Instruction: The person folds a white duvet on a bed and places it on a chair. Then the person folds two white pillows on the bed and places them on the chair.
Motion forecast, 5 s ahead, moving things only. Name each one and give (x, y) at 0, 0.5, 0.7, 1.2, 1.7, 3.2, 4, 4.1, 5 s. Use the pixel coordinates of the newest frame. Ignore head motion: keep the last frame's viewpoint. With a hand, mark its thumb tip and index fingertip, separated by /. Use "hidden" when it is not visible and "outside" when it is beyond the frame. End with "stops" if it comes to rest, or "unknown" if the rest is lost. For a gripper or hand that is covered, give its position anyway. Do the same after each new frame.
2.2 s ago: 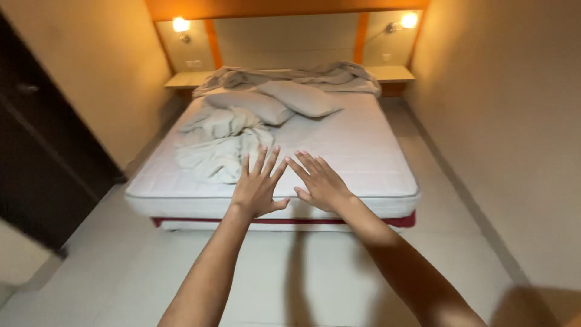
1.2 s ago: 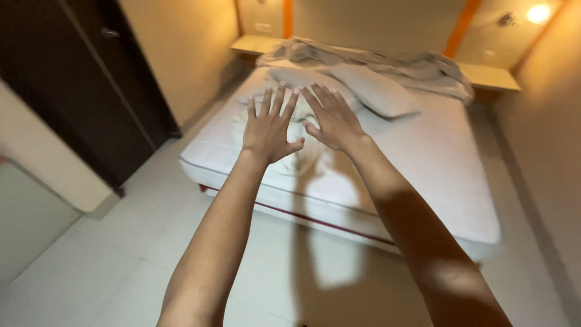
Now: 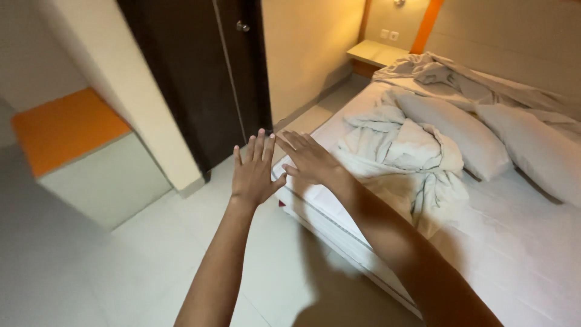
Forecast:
white duvet: (406, 165) (406, 165) (406, 165) (406, 165) (406, 165) (382, 149) (387, 156) (390, 154) (382, 155)
left hand: (285, 176)/(270, 135) (321, 133)/(325, 101) (350, 139)/(361, 109) (383, 143)/(400, 121) (394, 147)/(416, 132) (395, 149)/(412, 138) (376, 147)/(377, 150) (371, 149)/(373, 152) (373, 156)/(392, 148)
right hand: (285, 168)/(279, 137) (324, 129)/(330, 102) (356, 136)/(366, 113) (402, 145)/(419, 130) (398, 153)/(418, 146) (397, 156)/(427, 148) (381, 154)/(387, 153) (374, 157)/(381, 155) (343, 191)/(348, 187)

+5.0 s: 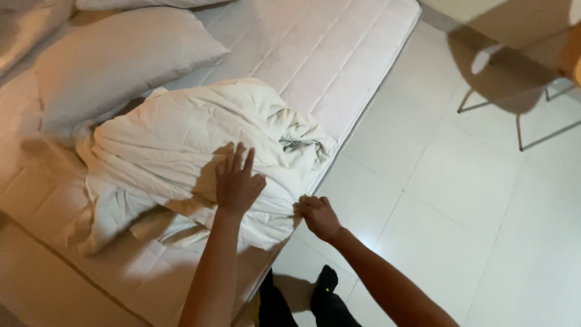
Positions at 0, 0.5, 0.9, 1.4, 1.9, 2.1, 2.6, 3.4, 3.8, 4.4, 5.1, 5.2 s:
white duvet: (202, 159) (205, 160) (202, 161) (205, 178) (195, 174) (190, 181) (187, 181) (192, 189) (183, 189) (190, 186) (184, 191) (180, 190)
left hand: (263, 176)/(252, 148) (260, 196)/(248, 173) (251, 204)/(248, 181) (221, 133)/(203, 106) (221, 187)/(213, 168) (225, 188)/(218, 170) (222, 196)/(217, 178) (258, 189)/(253, 168) (250, 208)/(245, 185) (248, 218)/(242, 193) (241, 218)/(238, 200) (244, 208)/(242, 192)
right hand: (305, 214)/(296, 208) (262, 174)/(269, 145) (254, 173)/(260, 148) (251, 232)/(243, 207) (245, 250)/(236, 228) (222, 199)/(222, 173) (245, 197)/(247, 174) (260, 252)/(262, 231) (267, 194)/(272, 165) (251, 223)/(259, 186) (255, 217)/(254, 206) (262, 226)/(259, 214)

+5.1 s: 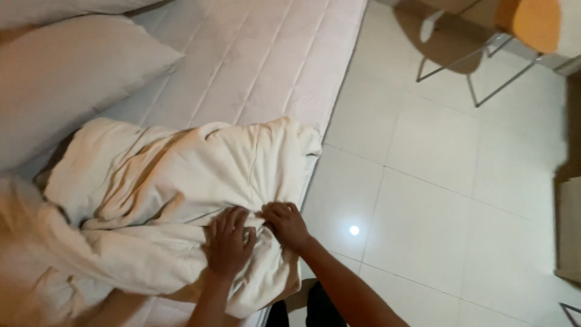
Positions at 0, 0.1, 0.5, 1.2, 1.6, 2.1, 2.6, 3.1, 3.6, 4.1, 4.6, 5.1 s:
white duvet: (177, 213) (173, 213) (181, 207) (178, 204) (176, 204) (176, 205) (170, 212) (170, 216) (170, 205) (193, 194) (198, 193) (204, 195)
left hand: (252, 229)/(244, 212) (253, 218)/(246, 202) (248, 179)/(229, 156) (245, 185)/(229, 165) (244, 190)/(228, 170) (230, 245)/(221, 206) (227, 264)/(222, 222) (222, 244)/(229, 228) (257, 159)/(259, 131) (262, 164)/(265, 138) (250, 201)/(247, 173) (276, 214)/(266, 182)
right hand: (264, 225)/(260, 213) (273, 232)/(267, 220) (286, 261)/(284, 247) (253, 189)/(261, 156) (259, 198)/(264, 176) (235, 256)/(249, 203) (231, 279)/(227, 232) (237, 249)/(235, 225) (285, 155)/(278, 134) (267, 201)/(261, 187) (259, 224)/(274, 174) (274, 225)/(279, 184)

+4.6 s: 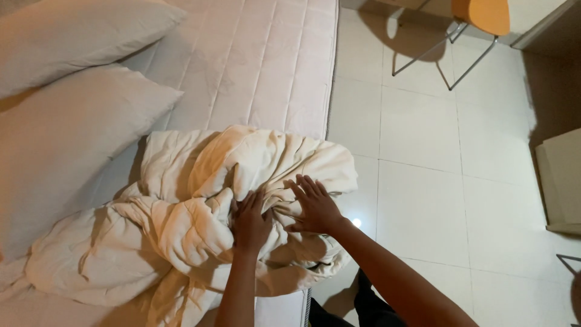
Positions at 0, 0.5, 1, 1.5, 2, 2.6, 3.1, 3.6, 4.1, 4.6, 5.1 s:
white duvet: (222, 213) (227, 214) (247, 194) (260, 193) (254, 188) (251, 186) (252, 182) (257, 179) (257, 181) (253, 188) (251, 187)
left hand: (273, 211)/(265, 185) (298, 218)/(283, 189) (309, 211)/(291, 179) (309, 205)/(293, 179) (307, 206)/(295, 180) (354, 218)/(322, 193) (292, 232)/(299, 206) (297, 206)/(286, 172) (308, 209)/(290, 171) (307, 216)/(290, 172) (310, 221)/(292, 185)
right hand: (285, 230)/(289, 180) (299, 228)/(295, 188) (316, 223)/(308, 182) (312, 208)/(307, 166) (313, 209)/(305, 174) (305, 195)/(295, 159) (317, 185)/(304, 167) (311, 199)/(299, 178) (311, 210)/(309, 157) (311, 218)/(303, 174) (317, 220)/(310, 180)

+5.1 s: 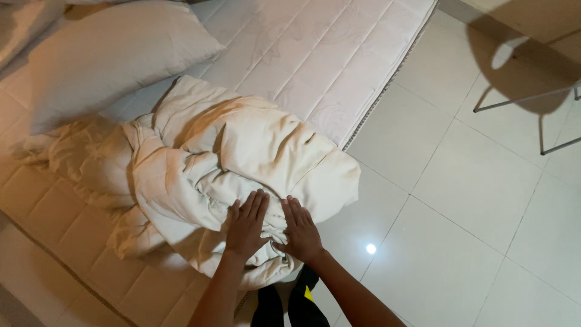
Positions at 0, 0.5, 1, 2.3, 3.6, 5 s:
white duvet: (225, 180) (224, 181) (218, 179) (200, 177) (176, 177) (187, 175)
left hand: (268, 239)/(266, 196) (265, 235)/(270, 191) (269, 231)/(276, 180) (264, 188)/(271, 165) (202, 200)/(190, 164) (240, 225)/(226, 183)
right hand: (275, 242)/(286, 200) (271, 239)/(286, 197) (265, 236)/(290, 188) (274, 199)/(284, 165) (220, 219)/(219, 175) (235, 257)/(234, 237)

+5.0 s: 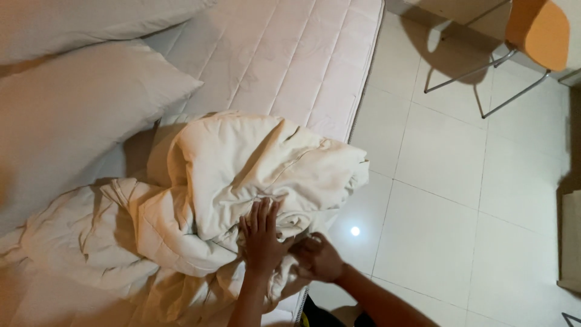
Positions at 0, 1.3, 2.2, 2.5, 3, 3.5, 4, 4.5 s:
white duvet: (227, 204) (259, 199) (264, 192) (259, 192) (259, 189) (267, 185) (270, 178) (258, 183)
left hand: (296, 236)/(275, 200) (317, 189)/(318, 162) (325, 212)/(309, 190) (316, 217)/(310, 205) (349, 221)/(341, 218) (327, 190)/(322, 156) (344, 213)/(339, 178) (329, 212)/(326, 174)
right hand: (295, 267)/(290, 249) (334, 193)/(340, 146) (343, 217)/(335, 186) (347, 214)/(339, 205) (367, 227)/(359, 215) (344, 183)/(335, 157) (350, 227)/(351, 183) (332, 212)/(336, 170)

